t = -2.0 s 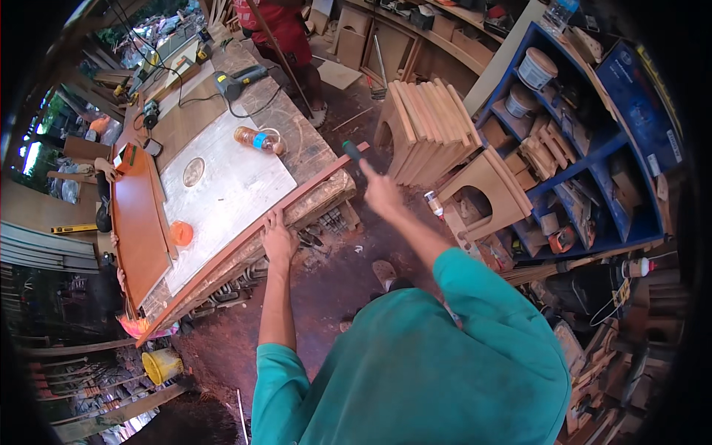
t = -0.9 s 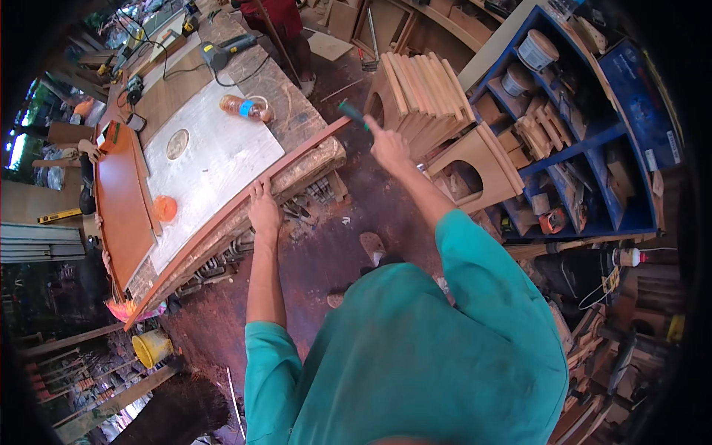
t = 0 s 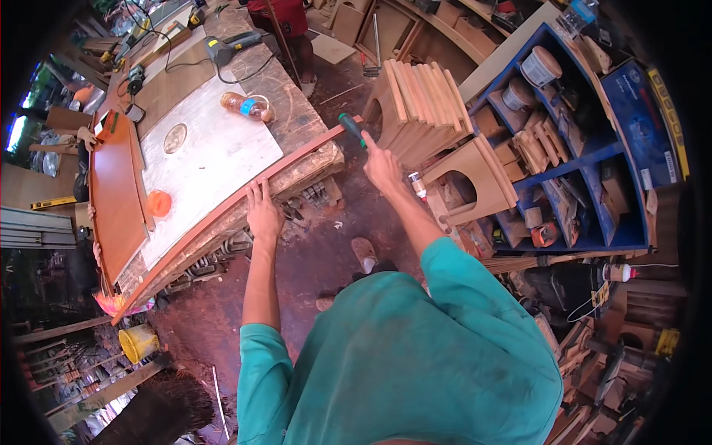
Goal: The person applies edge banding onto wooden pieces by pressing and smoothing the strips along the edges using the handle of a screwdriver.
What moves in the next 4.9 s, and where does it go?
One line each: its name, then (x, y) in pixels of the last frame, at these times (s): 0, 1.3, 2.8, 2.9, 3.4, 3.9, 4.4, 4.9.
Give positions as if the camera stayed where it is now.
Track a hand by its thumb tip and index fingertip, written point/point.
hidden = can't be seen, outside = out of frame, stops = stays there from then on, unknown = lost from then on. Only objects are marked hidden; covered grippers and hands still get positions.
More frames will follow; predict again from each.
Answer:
green and black screwdriver: (355, 130) (279, 170) (155, 334) (139, 328) (135, 334) (125, 316) (129, 310) (160, 267)
long edge-banded wooden strip: (236, 198) (228, 214) (154, 275) (154, 275) (174, 266) (182, 250) (182, 248) (185, 243)
left hand: (273, 208)/(262, 178) (242, 230)/(240, 227) (154, 341)/(157, 339) (129, 332)/(132, 331) (127, 320)/(129, 318) (127, 306)/(133, 302) (129, 306)/(131, 301) (123, 312)/(120, 309)
right hand: (370, 162)/(364, 132) (311, 190)/(297, 170) (159, 337)/(162, 332) (145, 334)/(146, 327) (138, 339)/(139, 328) (128, 328)/(121, 310) (131, 317)/(126, 302) (159, 278)/(158, 260)

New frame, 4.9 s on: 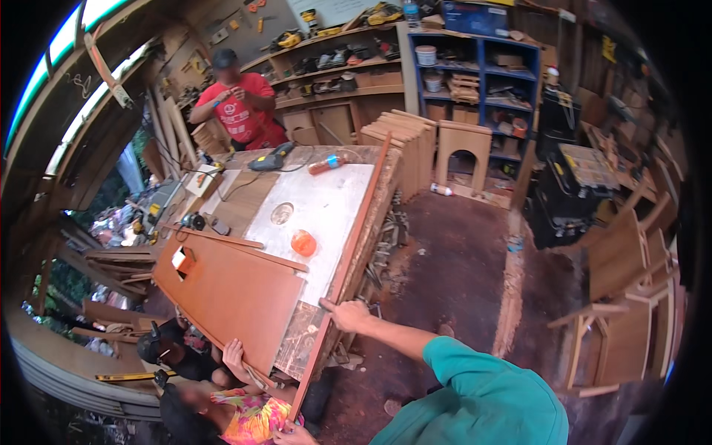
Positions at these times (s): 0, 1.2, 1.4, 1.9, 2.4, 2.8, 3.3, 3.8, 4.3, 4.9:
green and black screwdriver: (328, 305) (374, 171) (380, 157) (388, 134) (389, 150) (385, 166) (364, 209) (338, 284) (325, 333) (317, 372)
long edge-banded wooden strip: (346, 258) (361, 232) (365, 228) (367, 226) (364, 235) (358, 245) (344, 278) (339, 298) (339, 318) (343, 317)
left hand: (286, 419)/(280, 420) (334, 372)/(300, 381) (336, 369)/(303, 382) (327, 360)/(299, 382) (326, 360)/(302, 385) (327, 348)/(305, 378) (328, 331)/(311, 350) (349, 407)/(339, 413) (300, 440)/(299, 443) (298, 433)/(301, 432)
right hand: (331, 316)/(322, 300) (379, 175)/(372, 165) (384, 162)/(377, 152) (391, 138)/(385, 129) (393, 154)/(385, 144) (391, 171)/(380, 159) (371, 215)/(358, 203) (344, 287)/(328, 272) (329, 337)/(315, 321) (319, 379)/(311, 359)

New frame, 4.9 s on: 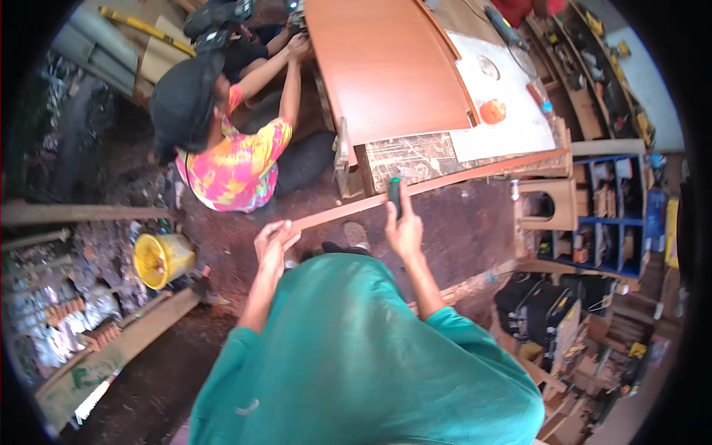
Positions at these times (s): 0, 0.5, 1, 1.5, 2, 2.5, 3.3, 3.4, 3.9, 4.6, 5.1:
green and black screwdriver: (394, 197) (289, 229) (287, 230) (304, 215) (281, 219) (277, 218) (376, 188) (400, 180) (411, 172) (464, 169) (496, 166)
long edge-banded wooden strip: (445, 181) (430, 189) (455, 186) (442, 170) (452, 173) (458, 175) (457, 172) (458, 169) (489, 162) (483, 157) (505, 170)
left hand: (287, 222)/(288, 223) (274, 211)/(301, 216) (273, 214)/(294, 219) (278, 208)/(279, 200) (263, 202)/(279, 202) (266, 203)/(286, 204) (282, 204)/(278, 205) (280, 202)/(275, 203) (381, 185)/(383, 167) (386, 187)/(395, 176) (479, 181)/(486, 173)
right hand: (389, 204)/(404, 181) (289, 245)/(296, 214) (286, 248)/(295, 218) (301, 231)/(307, 203) (281, 240)/(281, 209) (274, 236)/(279, 206) (376, 196)/(384, 179) (403, 188)/(409, 177) (407, 182)/(416, 162) (457, 184)/(466, 156) (490, 181)/(499, 155)

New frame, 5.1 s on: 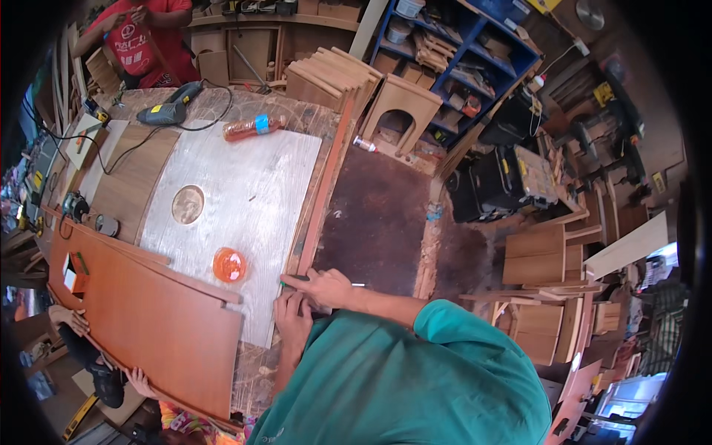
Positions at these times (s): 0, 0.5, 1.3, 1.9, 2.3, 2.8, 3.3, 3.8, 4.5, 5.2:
green and black screwdriver: (295, 280) (314, 220) (339, 119) (363, 105) (370, 92) (350, 106) (351, 112) (347, 134) (316, 229) (281, 343)
long edge-banded wooden strip: (308, 256) (315, 241) (304, 240) (307, 236) (306, 234) (307, 243) (313, 249) (308, 268) (301, 270) (280, 323)
left hand: (303, 306)/(298, 295) (303, 306)/(299, 299) (271, 314)/(253, 319) (271, 315)/(252, 319) (268, 314)/(251, 318) (270, 320)/(258, 311) (274, 316)/(266, 305) (283, 305)/(274, 296) (289, 294)/(281, 287) (273, 392)/(271, 386)
right hand: (310, 294)/(283, 275) (327, 231)/(309, 213) (349, 127)/(340, 112) (363, 109)/(361, 97) (371, 103)/(374, 87) (355, 114)/(353, 100) (353, 118)/(353, 104) (350, 143)/(349, 126) (326, 242)/(320, 217) (296, 353)/(283, 334)

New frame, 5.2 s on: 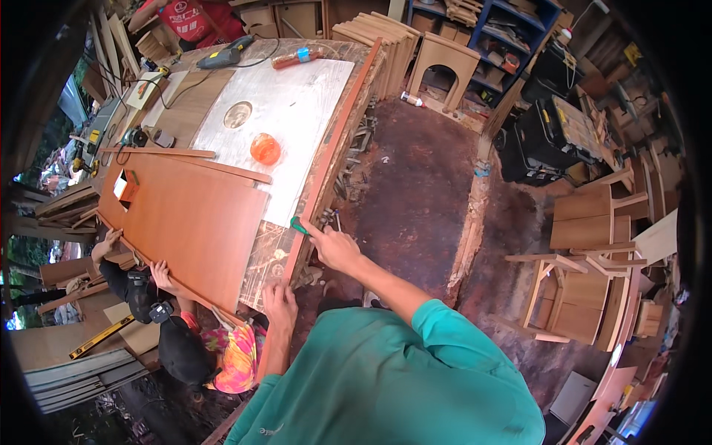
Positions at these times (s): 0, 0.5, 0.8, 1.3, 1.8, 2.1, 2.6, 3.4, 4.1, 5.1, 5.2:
green and black screwdriver: (301, 227) (309, 229) (303, 258) (281, 310) (283, 309) (274, 347) (267, 383) (258, 369) (337, 195) (420, 290) (414, 255)
long edge-banded wooden strip: (306, 214) (309, 216) (298, 239) (293, 247) (292, 271) (287, 282) (283, 290) (289, 258) (306, 189) (311, 174) (310, 176)
left hand: (287, 290)/(285, 281) (279, 338)/(275, 332) (276, 353)/(272, 344) (278, 345)/(268, 330) (265, 378)/(266, 368) (268, 367)/(272, 361) (249, 374)/(268, 360) (256, 366)/(258, 358) (254, 359)/(244, 356) (257, 323)/(260, 320) (257, 324)/(259, 320)
right hand: (316, 241)/(305, 217) (316, 241)/(311, 219) (310, 271)/(307, 247) (291, 322)/(284, 299) (292, 320)/(284, 300) (288, 358)/(273, 341) (283, 391)/(267, 376) (274, 374)/(255, 362) (343, 212)/(340, 190) (418, 294)/(422, 287) (413, 262)/(416, 250)

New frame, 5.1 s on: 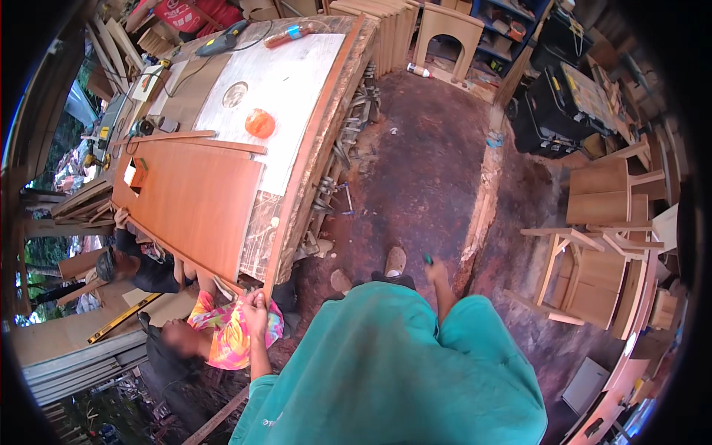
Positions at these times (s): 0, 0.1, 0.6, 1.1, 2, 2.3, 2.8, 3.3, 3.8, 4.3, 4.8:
green and black screwdriver: (428, 261) (420, 224) (410, 256) (425, 284) (452, 261) (457, 221) (457, 195) (453, 114) (367, 20) (321, 61) outside
long edge-banded wooden strip: (309, 145) (307, 146) (302, 156) (310, 139) (322, 101) (335, 86) (341, 71) (312, 31) outside outside outside
left hand: (260, 294)/(263, 291) (259, 294)/(262, 291) (259, 296)/(255, 289) (286, 213)/(284, 206) (322, 112)/(319, 108) (344, 79)/(342, 73) (348, 58)/(343, 56) (307, 29)/(308, 31) (296, 2)/(299, 4) outside outside/(296, 1)
right hand: (427, 266)/(430, 258) (419, 231)/(423, 219) (408, 261)/(412, 250) (422, 289)/(428, 283) (448, 265)/(453, 260) (452, 225)/(461, 218) (453, 201)/(459, 195) (452, 118)/(454, 114) (373, 29)/(370, 21) (333, 65)/(322, 57) outside

